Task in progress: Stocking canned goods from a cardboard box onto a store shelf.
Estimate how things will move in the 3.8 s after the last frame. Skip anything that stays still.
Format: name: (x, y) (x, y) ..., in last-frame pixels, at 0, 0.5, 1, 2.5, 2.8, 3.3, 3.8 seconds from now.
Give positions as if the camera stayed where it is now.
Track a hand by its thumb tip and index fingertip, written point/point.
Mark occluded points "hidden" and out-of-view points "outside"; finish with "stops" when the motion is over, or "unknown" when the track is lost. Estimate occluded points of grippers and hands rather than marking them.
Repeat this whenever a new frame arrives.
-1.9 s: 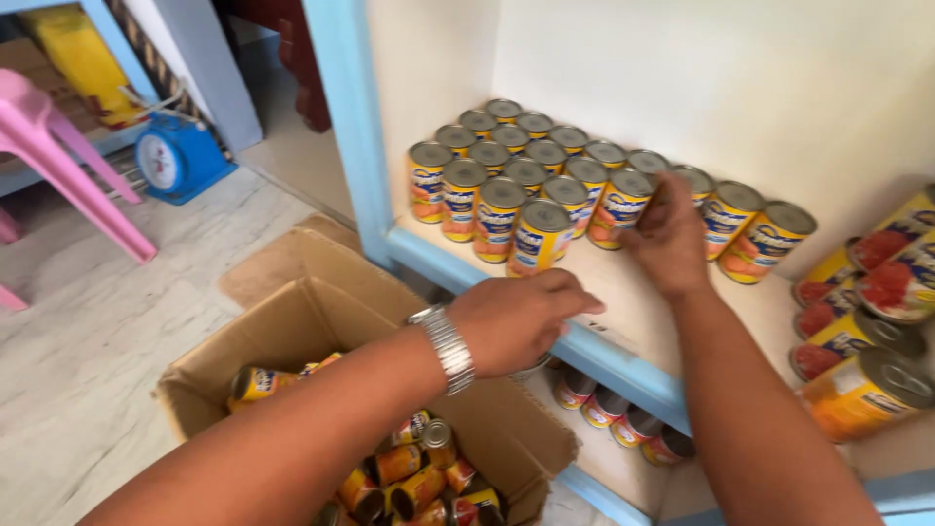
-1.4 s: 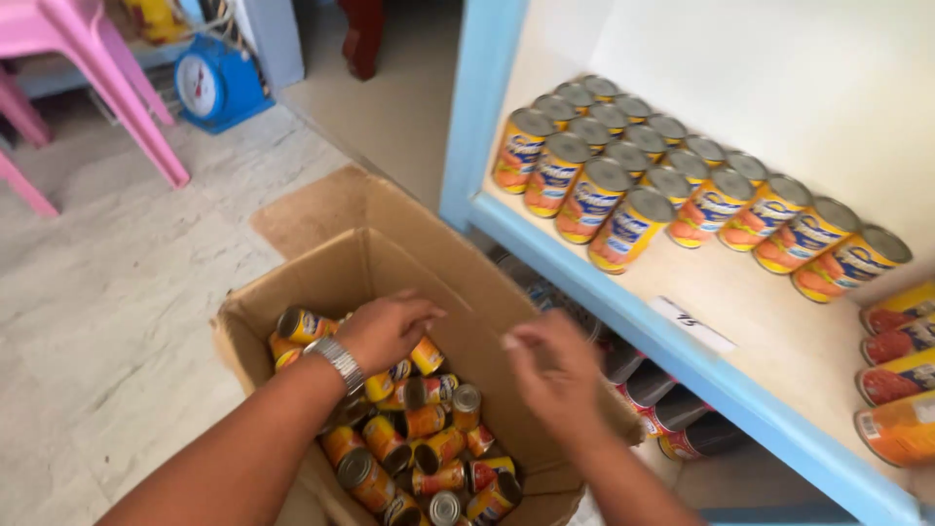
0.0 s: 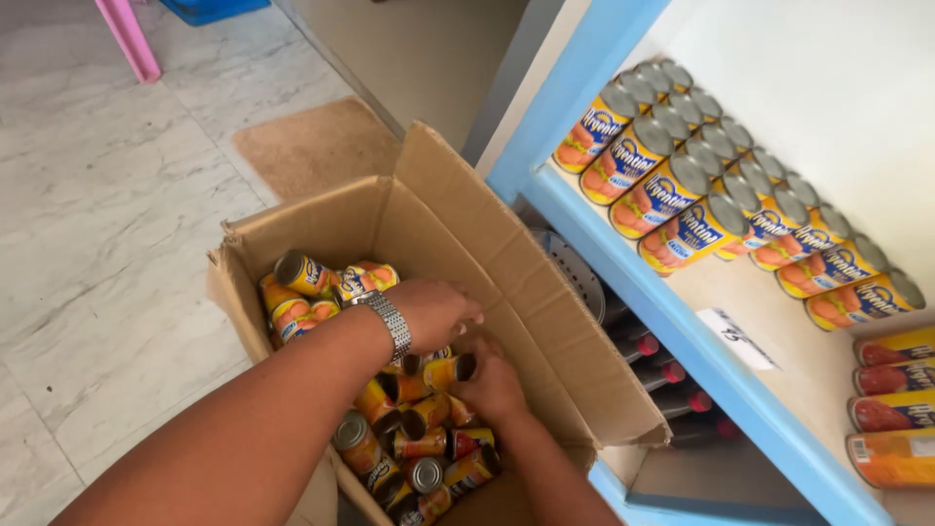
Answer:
yellow and red Argentina corned beef can: (450, 370) (583, 376) (612, 369) (596, 391) (570, 394) (761, 397) outside
left hand: (460, 333)/(475, 322) (542, 360)/(561, 336) (582, 421)/(607, 343) (574, 422)/(617, 324) (563, 418)/(609, 337) (565, 441)/(610, 398) (548, 443)/(573, 425)
right hand: (454, 389)/(466, 348) (595, 417)/(633, 359) (662, 365)/(645, 338) (589, 388)/(634, 377) (554, 409)/(608, 351) (725, 417)/(809, 401) outside

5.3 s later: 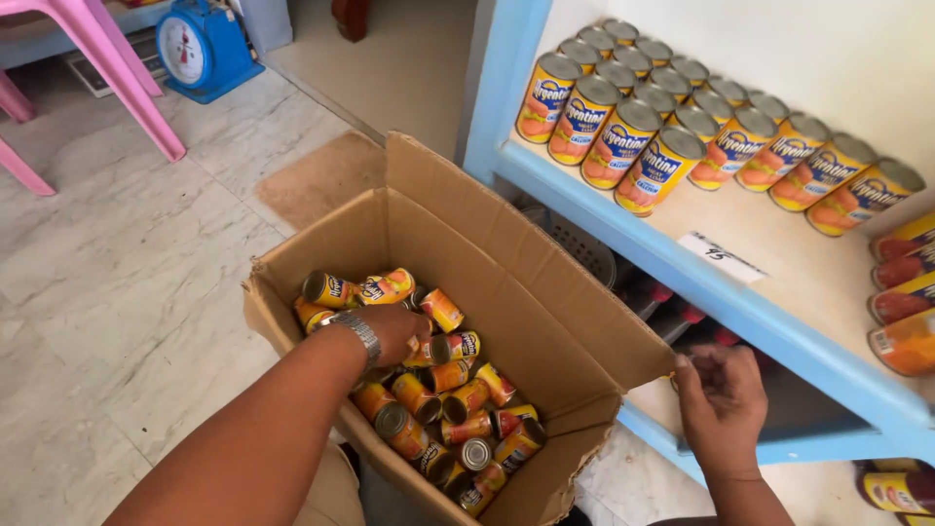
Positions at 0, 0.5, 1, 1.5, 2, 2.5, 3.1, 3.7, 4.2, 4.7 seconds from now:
yellow Argentina meat loaf can: hidden hidden hidden hidden (445, 398) (523, 440) (561, 431) (576, 432) (576, 392) (576, 397)
left hand: (407, 355)/(427, 342) (397, 355)/(405, 347) (415, 423)/(429, 417) (401, 429)/(414, 417) (431, 410)/(436, 362) (507, 451)/(524, 401) (536, 414)/(569, 370) (546, 437)/(578, 379) (552, 437)/(556, 368) (558, 421)/(574, 348)
right hand: (679, 362)/(693, 357) (684, 360)/(695, 357) (685, 353)/(695, 351) (688, 351)/(697, 352) (652, 371)/(659, 372) (528, 467)/(527, 378) (595, 407)/(540, 410) (624, 388)/(560, 409) (589, 404)/(619, 346) (597, 402)/(616, 365)

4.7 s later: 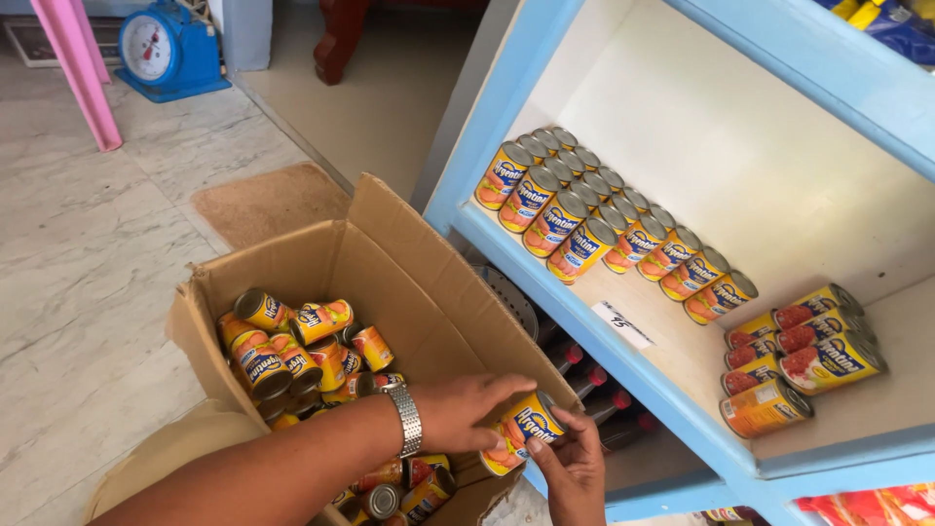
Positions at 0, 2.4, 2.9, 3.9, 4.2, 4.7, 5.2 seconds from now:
yellow Argentina meat loaf can: (522, 432) (580, 161) stops
yellow Argentina meat loaf can: hidden hidden hidden hidden (379, 401) (423, 393) (404, 392)
left hand: (502, 453)/(522, 391) (404, 413)/(419, 405) (424, 401)/(440, 390) (368, 374)/(379, 367) (359, 379)/(379, 364) (379, 377)/(401, 361) (380, 383)/(403, 362)
right hand: (532, 443)/(552, 412) (617, 209)/(641, 175) (507, 377)/(510, 351) (297, 414)/(309, 379) (359, 461)/(360, 413) (433, 400)/(424, 382) (403, 404)/(414, 373)

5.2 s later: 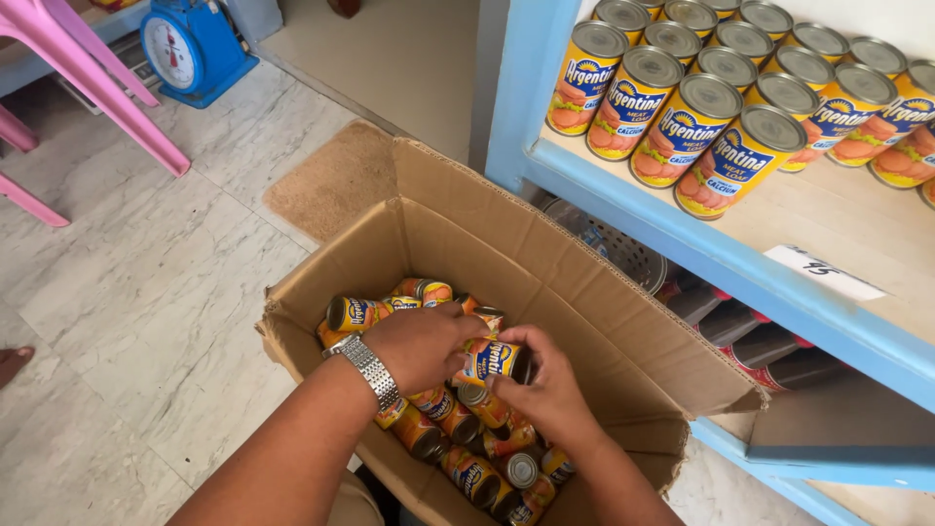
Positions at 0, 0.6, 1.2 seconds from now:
yellow Argentina meat loaf can: (494, 362) (482, 324) (482, 324)
left hand: (460, 364)/(482, 334) (435, 376)/(453, 342) (409, 362)/(422, 335)
right hand: (493, 380)/(498, 341) (415, 376)/(410, 353) (406, 412)/(403, 375)

